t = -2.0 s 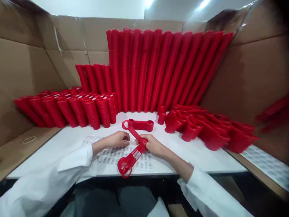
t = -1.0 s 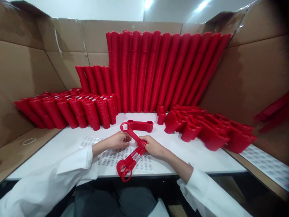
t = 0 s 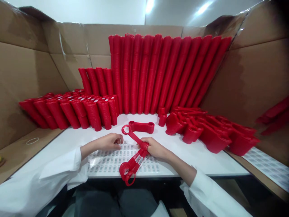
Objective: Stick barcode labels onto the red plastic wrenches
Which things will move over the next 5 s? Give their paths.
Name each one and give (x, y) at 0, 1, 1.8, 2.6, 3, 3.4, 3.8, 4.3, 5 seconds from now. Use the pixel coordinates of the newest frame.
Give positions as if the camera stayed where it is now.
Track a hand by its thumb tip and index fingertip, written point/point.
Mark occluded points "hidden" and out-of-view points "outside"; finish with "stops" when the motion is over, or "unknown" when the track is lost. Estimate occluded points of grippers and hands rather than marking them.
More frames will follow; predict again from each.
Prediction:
bunch of red plastic wrenches: (137, 158) (139, 158) (138, 157) (138, 157) (129, 150) (133, 153) (133, 153) (132, 149) (130, 152)
sheet of barcode labels: (119, 160) (119, 159) (119, 161) (119, 161) (115, 161) (111, 153) (106, 146) (109, 140) (109, 140)
left hand: (121, 148)/(121, 145) (104, 149)/(107, 145) (92, 151)/(93, 149) (88, 152)/(90, 150) (122, 142)/(124, 139) (122, 143)/(123, 140) (125, 136)/(126, 137) (133, 133)/(130, 136) (136, 133)/(133, 136)
right hand: (145, 150)/(139, 149) (147, 150)/(143, 149) (147, 150)/(141, 149) (147, 150)/(142, 149) (140, 145)/(134, 142) (145, 149)/(139, 146) stops

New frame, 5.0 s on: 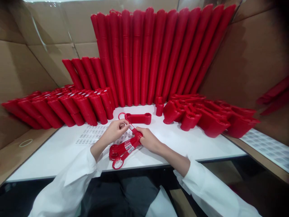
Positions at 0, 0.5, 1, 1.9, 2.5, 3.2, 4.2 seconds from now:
small barcode label: (131, 127) (131, 127) (130, 127) (129, 137) (129, 137) (129, 137) hidden
small barcode label: hidden hidden hidden hidden (123, 126) (133, 126) (130, 131)
left hand: (131, 125)/(129, 128) (130, 127)/(128, 128) (127, 121)/(123, 114) (121, 128)/(123, 123) (125, 128)/(123, 129) (133, 125)/(130, 127) (125, 124)/(123, 127)

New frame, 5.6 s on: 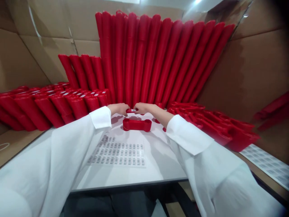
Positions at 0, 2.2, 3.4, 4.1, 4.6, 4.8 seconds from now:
bunch of red plastic wrenches: (131, 112) (132, 119) stops
bunch of red plastic wrenches: (137, 123) (137, 123) (141, 126) (141, 129) stops
sheet of barcode labels: (116, 151) (134, 147) (133, 152) stops
small barcode label: (133, 110) (132, 118) hidden hidden hidden hidden
left hand: (126, 116)/(127, 113) (145, 162)/(151, 158) (132, 114)/(131, 115) (135, 136)/(136, 138) (139, 127)/(137, 130) (140, 127)/(138, 130)
right hand: (136, 113)/(137, 114) (139, 126)/(139, 125) (152, 136)/(148, 136) (148, 137)/(145, 137) stops

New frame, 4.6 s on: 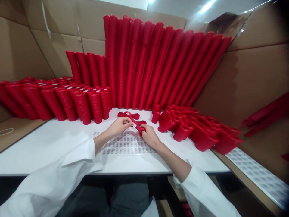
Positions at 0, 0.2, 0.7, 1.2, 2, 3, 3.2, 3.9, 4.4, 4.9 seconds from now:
bunch of red plastic wrenches: (136, 125) (137, 126) (136, 127) (136, 126) (137, 127) (134, 134) stops
small barcode label: (134, 125) (135, 126) (135, 126) (134, 124) (136, 131) (132, 137) stops
left hand: (134, 123)/(132, 126) (136, 124)/(133, 127) (135, 123)/(133, 127) (135, 123)/(131, 119) (128, 124)/(128, 129) (131, 128)/(130, 130) (134, 124)/(132, 127) stops

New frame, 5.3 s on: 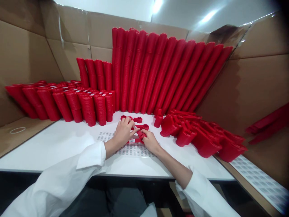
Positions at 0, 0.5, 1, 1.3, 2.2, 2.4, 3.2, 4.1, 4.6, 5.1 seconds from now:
bunch of red plastic wrenches: (136, 138) (135, 139) (136, 132) (135, 137) (135, 138) stops
small barcode label: (136, 128) (136, 129) (136, 130) (134, 139) hidden hidden hidden hidden hidden hidden
small barcode label: hidden hidden hidden hidden (137, 129) (136, 129) (136, 129) (133, 141) stops
left hand: (138, 127)/(134, 127) (136, 126)/(132, 117) (127, 122)/(129, 123) (128, 132)/(130, 134) (136, 131)/(135, 133) (136, 129)/(135, 132) (134, 124)/(130, 118) (125, 135)/(128, 135) (132, 132)/(130, 133) (135, 129)/(134, 131)

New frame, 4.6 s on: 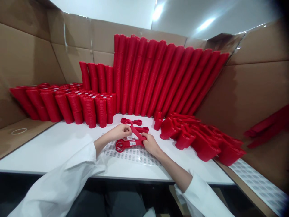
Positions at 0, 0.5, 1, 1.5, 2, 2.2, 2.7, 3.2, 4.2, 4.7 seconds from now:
small barcode label: hidden (135, 132) (135, 132) (136, 131) (136, 132) (136, 132) (136, 133) (135, 131) (132, 144) (132, 142)
left hand: (132, 134)/(130, 136) (135, 131)/(134, 133) (135, 131)/(134, 134) (135, 128)/(134, 131) (135, 130)/(134, 133) (135, 130)/(134, 133) (137, 131)/(135, 132) (129, 123)/(129, 120) (119, 140)/(121, 142) (120, 137)/(120, 140)

